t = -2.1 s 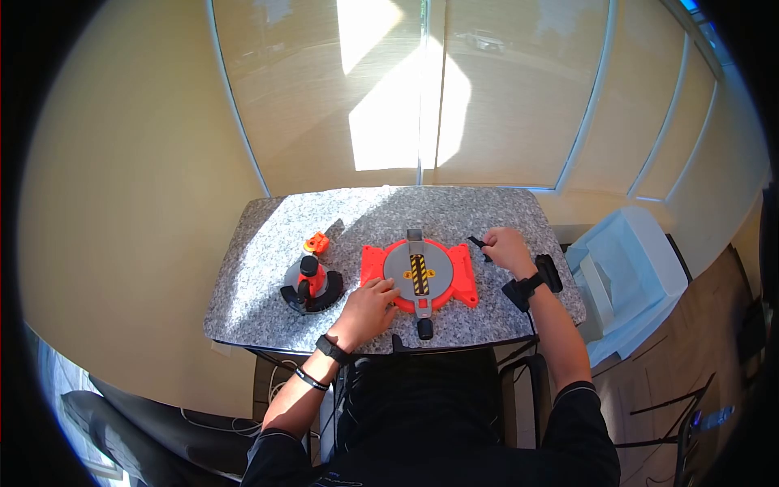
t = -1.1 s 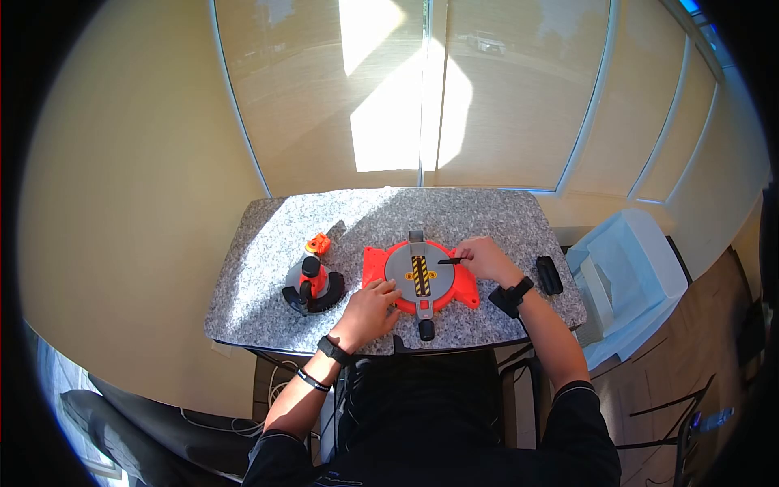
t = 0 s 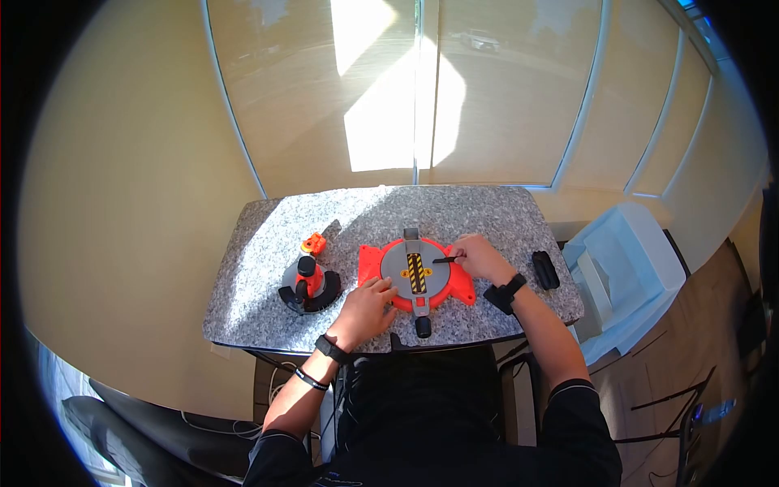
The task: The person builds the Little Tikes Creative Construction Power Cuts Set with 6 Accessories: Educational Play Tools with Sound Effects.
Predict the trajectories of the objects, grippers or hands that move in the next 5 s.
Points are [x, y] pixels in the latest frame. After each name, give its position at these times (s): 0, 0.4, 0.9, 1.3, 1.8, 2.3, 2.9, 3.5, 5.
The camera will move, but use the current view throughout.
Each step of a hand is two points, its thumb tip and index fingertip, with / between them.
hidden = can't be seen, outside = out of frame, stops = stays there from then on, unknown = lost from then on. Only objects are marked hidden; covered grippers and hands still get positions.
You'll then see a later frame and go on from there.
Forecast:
small black plastic fence piece: hidden hidden [482, 249] [482, 248] [481, 249] [484, 246] [483, 247] [447, 268] [385, 258]
right hand: [460, 257]/[452, 253] [462, 257]/[453, 254] [484, 246]/[484, 239] [478, 249]/[488, 237] [478, 253]/[486, 241] [485, 251]/[488, 240] [488, 249]/[490, 243] [452, 270]/[450, 260] [452, 285]/[455, 277]

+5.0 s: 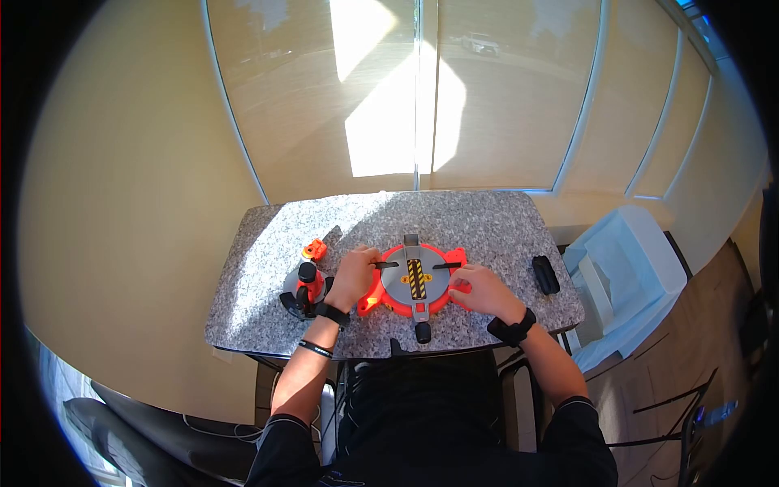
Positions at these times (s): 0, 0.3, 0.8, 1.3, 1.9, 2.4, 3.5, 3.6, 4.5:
left hand: [371, 264]/[379, 258] [371, 262]/[378, 258] [371, 264]/[378, 261] [371, 265]/[378, 260] [371, 262]/[377, 263] [374, 263]/[379, 263] [285, 254]/[285, 249] [275, 256]/[274, 254] [290, 277]/[287, 280]
right hand: [452, 291]/[454, 283] [451, 293]/[452, 285] [448, 292]/[449, 285] [444, 299]/[444, 291] [443, 302]/[443, 294] unknown

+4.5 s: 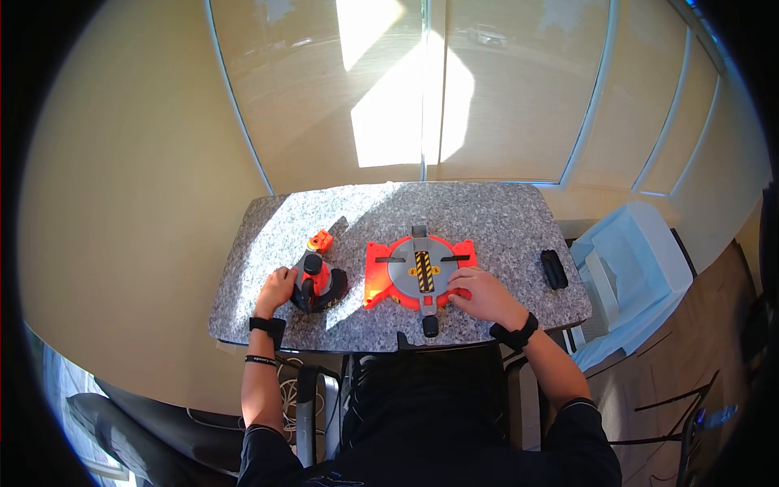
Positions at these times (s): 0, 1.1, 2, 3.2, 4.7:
orange and black toy miter saw head: [316, 275] [343, 272] [402, 294] [437, 213] [438, 220]
left hand: [295, 269]/[292, 272] [322, 249]/[315, 255] [395, 267]/[379, 263] [387, 264]/[388, 250] [395, 299]/[401, 283]
right hand: [453, 296]/[451, 289] [442, 260]/[435, 245] [420, 266]/[398, 245] [427, 226]/[427, 207] [430, 229]/[432, 226]

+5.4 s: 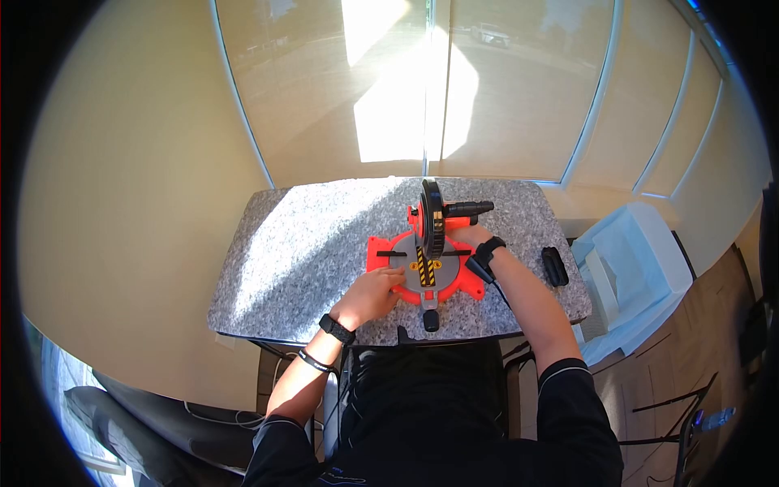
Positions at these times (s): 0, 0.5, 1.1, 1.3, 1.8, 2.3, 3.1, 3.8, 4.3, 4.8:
orange and black toy miter saw head: [439, 219] [438, 220] [439, 221] [439, 221] [437, 222] [437, 222] [437, 225] [436, 241] [435, 251] [435, 255]

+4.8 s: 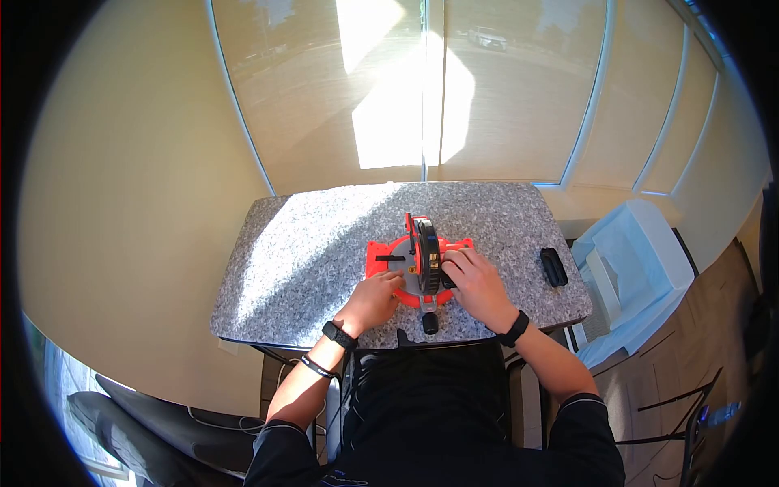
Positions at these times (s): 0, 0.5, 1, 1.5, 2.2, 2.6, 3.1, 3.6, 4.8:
orange and black toy miter saw head: [433, 258] [434, 253] [434, 236] [434, 230] [434, 235] [433, 249] [433, 258] [433, 256] [436, 231]
right hand: [454, 281]/[445, 264] [453, 273]/[445, 255] [452, 246]/[445, 223] [452, 237]/[446, 214] [451, 244]/[447, 227] [456, 267]/[448, 248] [453, 283]/[447, 264] [454, 280]/[450, 258] [511, 253]/[520, 213]

